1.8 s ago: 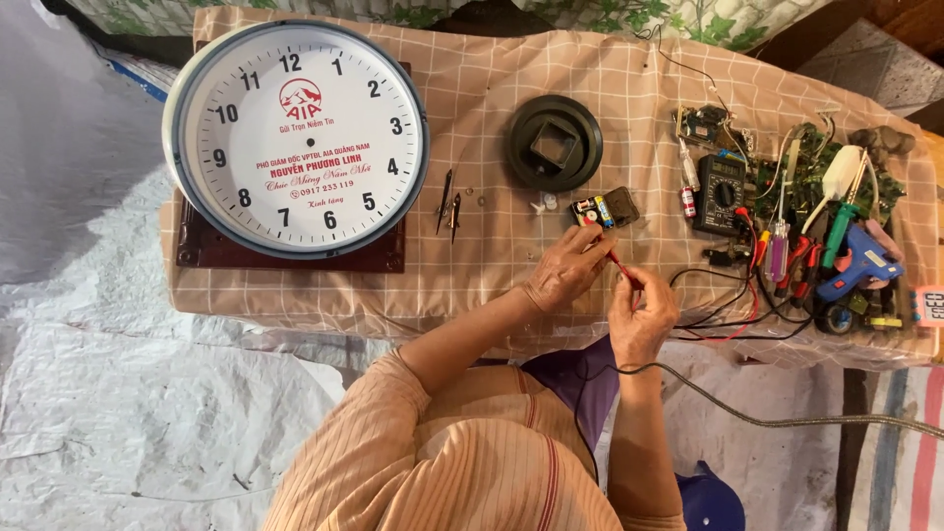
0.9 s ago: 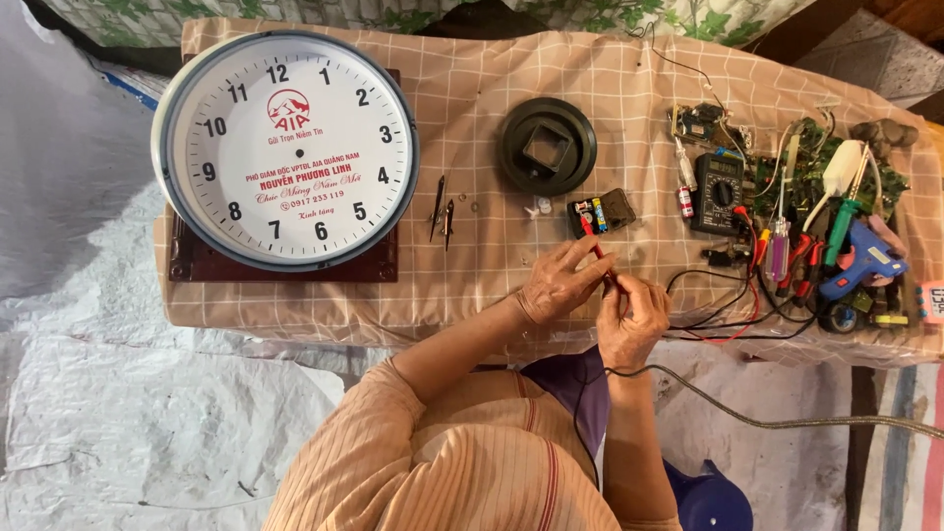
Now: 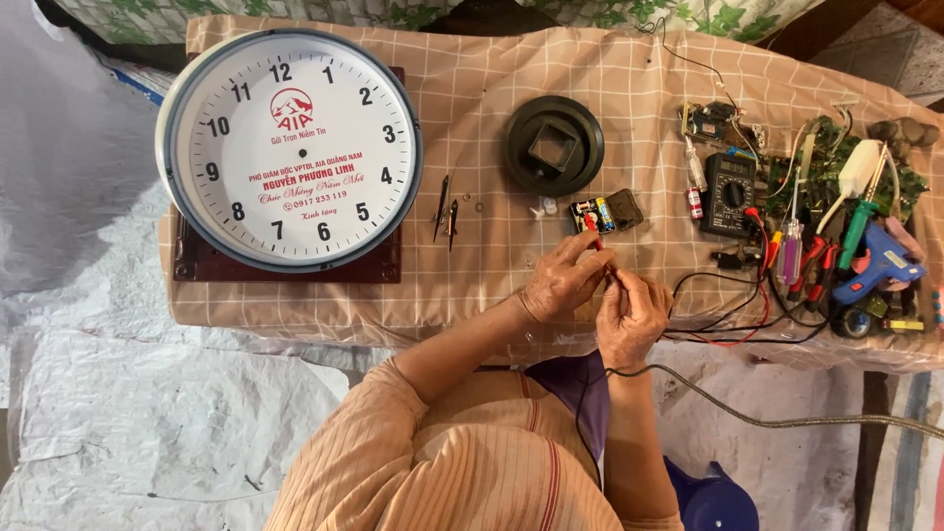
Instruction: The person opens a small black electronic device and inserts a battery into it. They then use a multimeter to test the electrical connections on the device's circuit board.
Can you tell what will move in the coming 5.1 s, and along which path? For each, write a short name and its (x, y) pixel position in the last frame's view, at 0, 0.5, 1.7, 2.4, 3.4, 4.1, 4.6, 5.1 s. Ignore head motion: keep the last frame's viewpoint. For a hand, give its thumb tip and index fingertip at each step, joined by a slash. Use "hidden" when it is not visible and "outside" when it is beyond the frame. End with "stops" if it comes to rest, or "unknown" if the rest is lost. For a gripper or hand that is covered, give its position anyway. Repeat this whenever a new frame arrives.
black multimeter probe: hidden hidden hidden hidden (781, 271) (650, 237) (624, 233) (619, 230)
right hand: (617, 276)/(617, 270) (630, 286)/(638, 281) (777, 261)/(783, 251) (792, 271)/(801, 255) (766, 265)/(776, 267) (672, 254)/(670, 247) (639, 247)/(639, 241) (634, 243)/(632, 238)

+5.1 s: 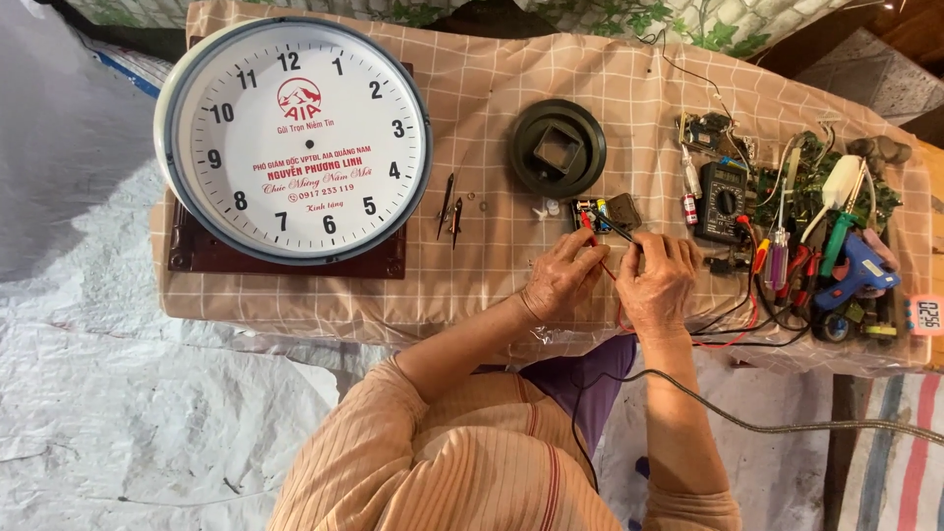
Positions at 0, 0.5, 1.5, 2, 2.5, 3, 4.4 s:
left hand: (597, 261)/(605, 254) (599, 258)/(606, 250) (600, 250)/(602, 240) (595, 251)/(602, 241) (588, 255)/(600, 242) (580, 255)/(593, 243) (579, 251)/(591, 243)
right hand: (636, 247)/(635, 242) (627, 240)/(626, 236) (612, 240)/(614, 234) (627, 246)/(627, 241) (623, 245)/(625, 243) (626, 243)/(626, 240) (638, 245)/(636, 234)

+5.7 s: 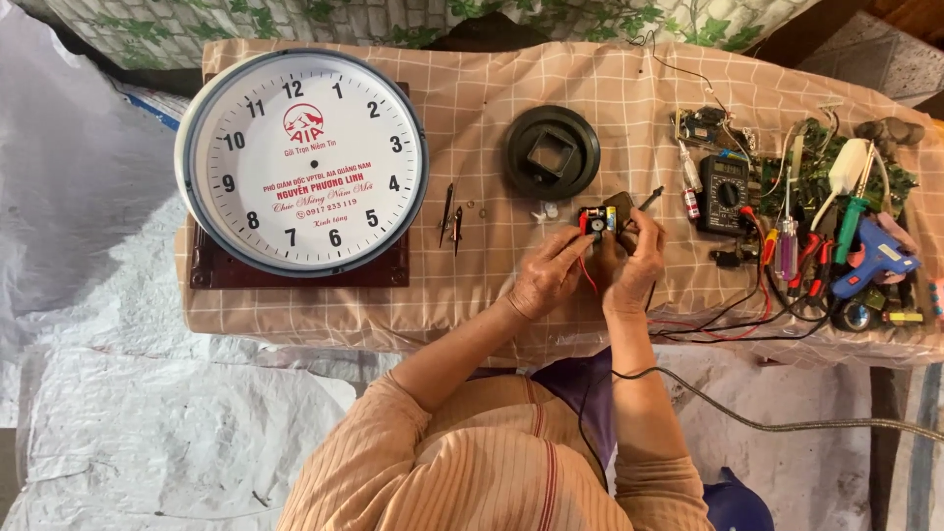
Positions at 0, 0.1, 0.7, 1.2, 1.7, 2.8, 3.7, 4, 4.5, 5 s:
small black clock movement with battery: (597, 221) (603, 225) (613, 237) (613, 237) (613, 237) (611, 233) stops
red multimeter probe: (583, 235) (587, 237) (599, 244) (603, 247) (602, 248) (599, 245) (596, 242) stops
black multimeter probe: (643, 209) (646, 214) (654, 237) (641, 260) (639, 258) (630, 257) (628, 254) stops
left hand: (582, 253)/(590, 240) (584, 257)/(596, 244) (592, 265)/(604, 256) (598, 269)/(610, 260) (598, 269)/(610, 260) (596, 264)/(607, 256) (591, 263)/(602, 254) stops
right hand: (607, 232)/(633, 209) (612, 239)/(638, 216) (651, 255)/(654, 243) (652, 272)/(651, 265) (649, 267)/(647, 260) (636, 268)/(635, 260) (634, 267)/(632, 258) (635, 262)/(633, 253) (628, 259)/(626, 252) (633, 253)/(630, 248)

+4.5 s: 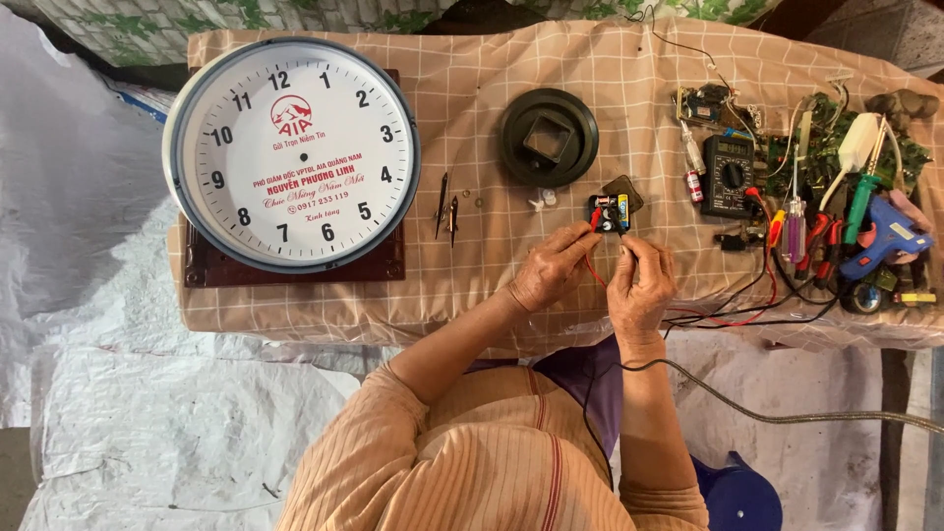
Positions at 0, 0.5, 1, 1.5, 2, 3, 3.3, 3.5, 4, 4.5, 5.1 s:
black multimeter probe: (622, 239) (626, 235) (624, 233) (631, 233) (636, 237) (636, 236) (642, 240) (636, 243) (629, 250) stops
left hand: (591, 247)/(599, 240) (591, 245)/(597, 239) (593, 245)/(600, 238) (590, 245)/(597, 239) (590, 243)/(599, 235) (597, 239)/(602, 233) (593, 243)/(599, 235) (592, 250)/(598, 243) (591, 252)/(596, 243) (587, 231)/(597, 225) (591, 224)/(596, 218)
right hand: (627, 245)/(624, 237) (631, 239)/(628, 233) (627, 235)/(624, 230) (636, 236)/(634, 228) (639, 240)/(637, 234) (638, 234)/(633, 229) (653, 246)/(650, 238) (650, 254)/(647, 248) (642, 258)/(638, 253) stops

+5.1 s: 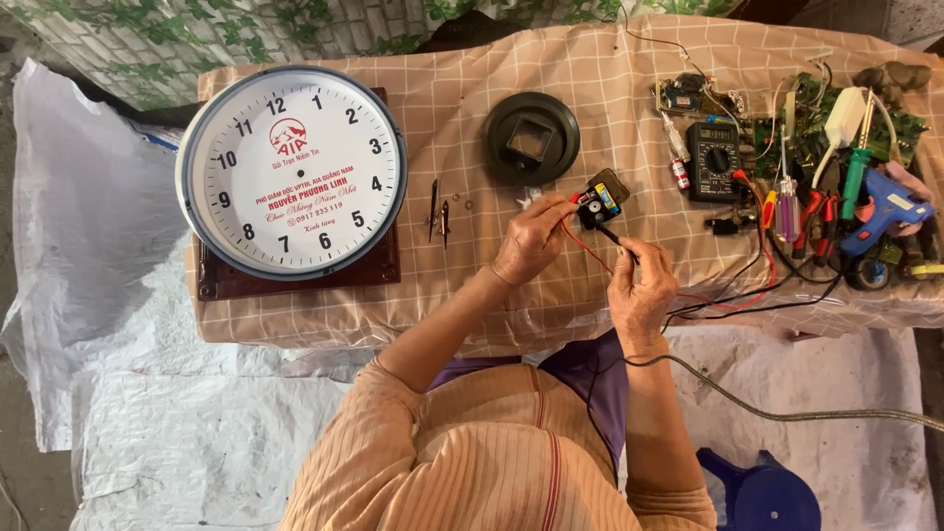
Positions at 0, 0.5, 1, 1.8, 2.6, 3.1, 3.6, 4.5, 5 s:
left hand: (571, 214)/(576, 208) (572, 217)/(578, 210) (567, 220)/(574, 212) (568, 219)/(575, 217) (562, 231)/(572, 225) (560, 234)/(569, 227) (564, 234)/(572, 227) (565, 227)/(575, 221) (572, 218)/(579, 214)
right hand: (627, 249)/(621, 240) (629, 247)/(626, 240) (631, 246)/(627, 241) (633, 245)/(629, 240) (621, 237)/(619, 231) (610, 229)/(606, 226) stops

